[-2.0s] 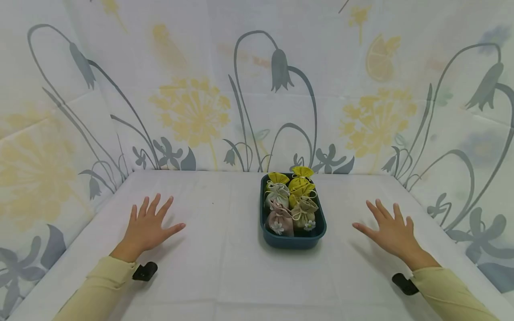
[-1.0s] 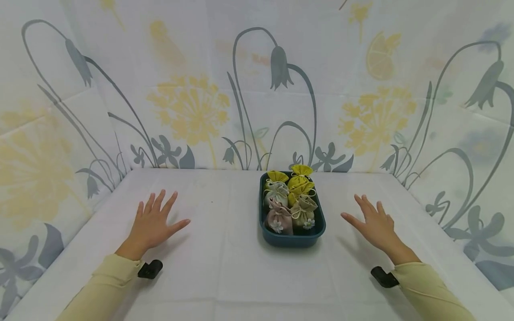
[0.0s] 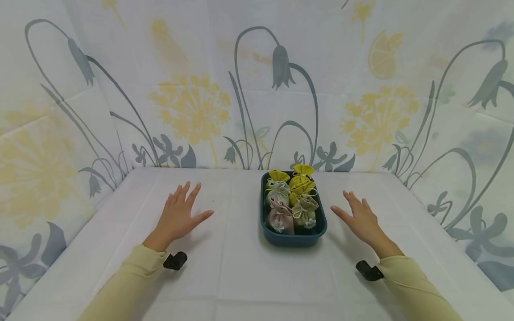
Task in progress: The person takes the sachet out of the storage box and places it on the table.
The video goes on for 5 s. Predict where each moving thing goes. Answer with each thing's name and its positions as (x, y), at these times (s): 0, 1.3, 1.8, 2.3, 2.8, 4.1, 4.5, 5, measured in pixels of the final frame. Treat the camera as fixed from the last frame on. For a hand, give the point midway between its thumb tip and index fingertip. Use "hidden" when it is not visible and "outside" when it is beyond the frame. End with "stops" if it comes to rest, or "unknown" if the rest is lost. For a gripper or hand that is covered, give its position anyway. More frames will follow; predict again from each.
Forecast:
pink drawstring sachet: (280, 219) (280, 219) (280, 219) (280, 219) (282, 222) (279, 212) (278, 202) (269, 193)
right hand: (340, 198) (323, 194) (319, 194) (320, 198) stops

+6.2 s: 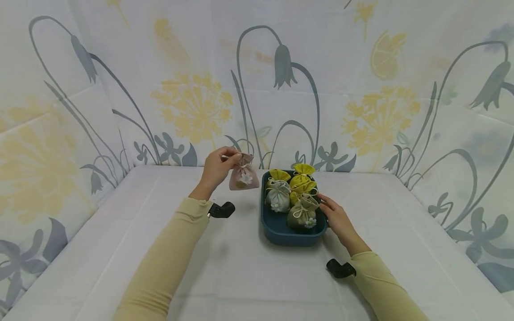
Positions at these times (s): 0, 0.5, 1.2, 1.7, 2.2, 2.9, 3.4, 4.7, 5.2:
pink drawstring sachet: (244, 175) (235, 175) (236, 185) (235, 186) stops
left hand: (243, 155) (235, 158) (237, 168) (236, 169) (235, 166) (252, 169) (267, 172) (283, 186) (282, 182)

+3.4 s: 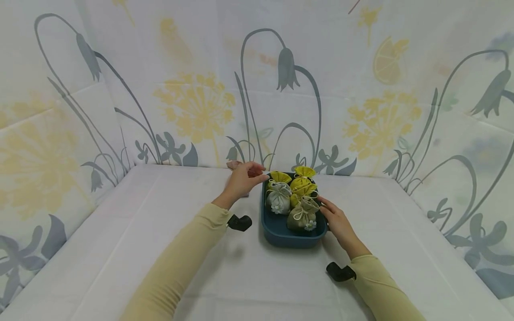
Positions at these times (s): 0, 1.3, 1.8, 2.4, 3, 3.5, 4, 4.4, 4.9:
pale green drawstring sachet: (279, 199) (280, 200) (280, 200) (278, 191) (271, 181) (261, 173) (245, 168) (229, 166) (218, 169)
left hand: (268, 173) (284, 188) (283, 184) (279, 172) (271, 161) (261, 155) (244, 152) (229, 149) (216, 153)

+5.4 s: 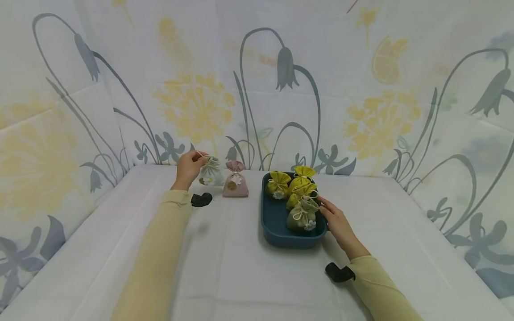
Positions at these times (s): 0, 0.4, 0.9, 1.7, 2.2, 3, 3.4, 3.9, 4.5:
pale green drawstring sachet: (210, 173) (210, 180) (209, 182) (207, 193) stops
left hand: (210, 157) (210, 164) (207, 166) (205, 157) (217, 158) (235, 161) (243, 165) (254, 168) (271, 168)

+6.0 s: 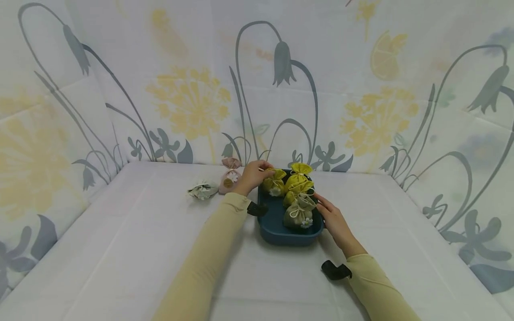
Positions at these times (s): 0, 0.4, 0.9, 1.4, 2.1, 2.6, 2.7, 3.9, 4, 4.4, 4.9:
yellow drawstring sachet: (275, 184) (273, 180) (271, 174) (260, 169) (243, 172) (238, 179) (236, 181) (230, 193) stops
left hand: (276, 171) (273, 165) (270, 157) (261, 150) (244, 152) (239, 161) (237, 162) (228, 168) (228, 166) (232, 162) (241, 161)

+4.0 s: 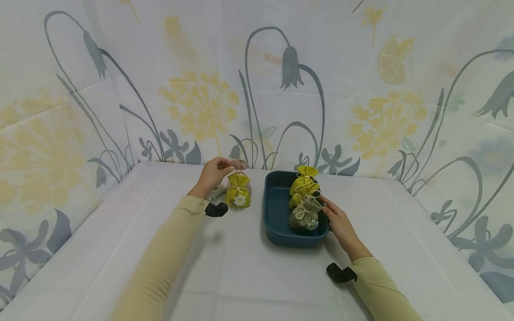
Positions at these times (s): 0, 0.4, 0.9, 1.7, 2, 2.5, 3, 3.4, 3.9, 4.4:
left hand: (235, 167) (239, 163) (248, 162) (271, 167) (279, 170) (290, 174) (302, 181) (310, 190) (315, 200) (314, 204)

